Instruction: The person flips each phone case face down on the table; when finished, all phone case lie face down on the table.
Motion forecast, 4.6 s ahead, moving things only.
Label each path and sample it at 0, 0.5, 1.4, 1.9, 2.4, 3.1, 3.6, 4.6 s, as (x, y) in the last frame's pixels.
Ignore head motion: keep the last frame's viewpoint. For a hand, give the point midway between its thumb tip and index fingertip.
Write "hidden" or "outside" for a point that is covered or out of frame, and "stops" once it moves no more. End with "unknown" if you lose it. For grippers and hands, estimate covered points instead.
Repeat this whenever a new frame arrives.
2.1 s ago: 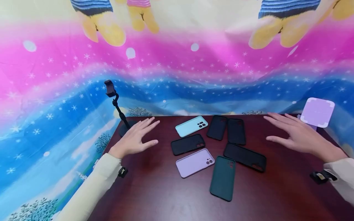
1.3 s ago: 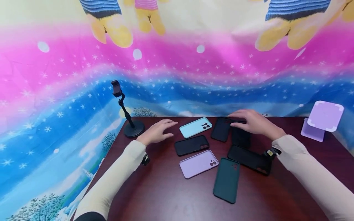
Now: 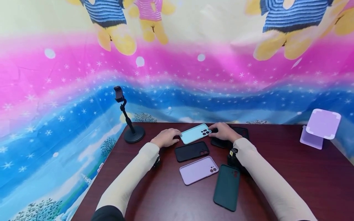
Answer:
light blue phone case: (195, 133) (194, 134) (194, 127) (199, 131) (204, 141) (207, 142) (207, 141) (212, 141)
left hand: (182, 138) (182, 139) (183, 138) (190, 147) (198, 161) (200, 161) (201, 159) (204, 158)
right hand: (210, 132) (210, 134) (209, 120) (213, 118) (217, 126) stops

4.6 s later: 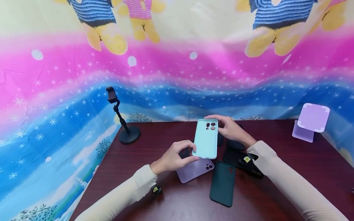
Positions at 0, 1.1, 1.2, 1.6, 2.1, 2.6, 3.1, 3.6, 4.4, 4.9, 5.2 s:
light blue phone case: (206, 139) (205, 136) (205, 137) (203, 137) (201, 141) (200, 138) (200, 136) (199, 138) (178, 135) (167, 136) (164, 138)
left hand: (199, 156) (202, 159) (202, 159) (198, 148) (199, 150) (195, 147) (195, 144) (194, 146) (175, 142) (165, 142) (161, 144)
right hand: (210, 123) (209, 124) (209, 124) (208, 122) (208, 124) (210, 122) (213, 119) (211, 119) (189, 118) (176, 122) (173, 125)

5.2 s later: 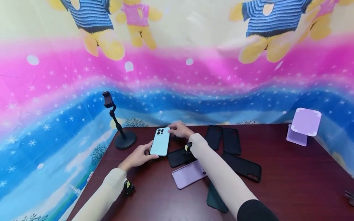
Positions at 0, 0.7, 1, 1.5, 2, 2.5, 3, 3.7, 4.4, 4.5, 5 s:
black phone case: (183, 157) (183, 157) (183, 157) (183, 157) (183, 157) (183, 157) (183, 157) (181, 152) (183, 144) (183, 142) (197, 140)
left hand: (158, 148) (157, 148) (156, 147) (156, 146) (168, 145) (180, 150) (171, 153) (171, 159) (178, 156) (181, 156) (199, 157)
right hand: (169, 129) (168, 133) (167, 133) (171, 130) (194, 127) (215, 135) (209, 143) (201, 155) (204, 140) (205, 136) (212, 127)

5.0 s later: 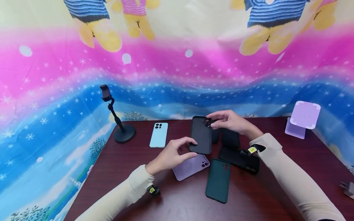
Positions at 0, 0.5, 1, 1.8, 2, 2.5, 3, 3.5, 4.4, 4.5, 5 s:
black phone case: (201, 135) (209, 140) (209, 141) (210, 141) (210, 141) (211, 143) (211, 142) (212, 142) (205, 140) (204, 141) (202, 144)
left hand: (199, 151) (207, 158) (206, 161) (205, 161) (205, 162) (205, 162) (207, 160) (208, 154) (201, 148) stops

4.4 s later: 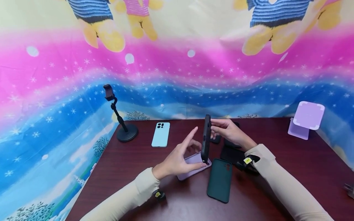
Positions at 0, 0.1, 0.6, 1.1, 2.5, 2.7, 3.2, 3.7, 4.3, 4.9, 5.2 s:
black phone case: (206, 139) (204, 140) (202, 142) (202, 142) (198, 140) (196, 138) (191, 136) (187, 136) (185, 135) stops
left hand: (203, 147) (203, 148) (201, 149) (199, 148) (196, 145) (194, 141) (189, 140) (185, 142) (183, 142) stops
right hand: (210, 124) (210, 124) (211, 125) (212, 123) (208, 123) (205, 120) (198, 122) (192, 124) (190, 123) (190, 124) (190, 121)

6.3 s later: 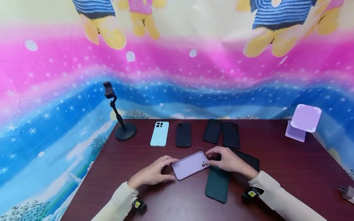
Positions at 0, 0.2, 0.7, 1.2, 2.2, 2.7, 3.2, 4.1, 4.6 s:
lilac phone case: (190, 166) (190, 166) (189, 165) (189, 159) (197, 142) (197, 141) (199, 141) stops
left hand: (178, 170) (177, 170) (175, 172) (176, 170) (192, 159) (193, 158) (195, 159) stops
right hand: (209, 160) (207, 163) (207, 168) (206, 157) (206, 125) (207, 124) (207, 125) (204, 126) (203, 126)

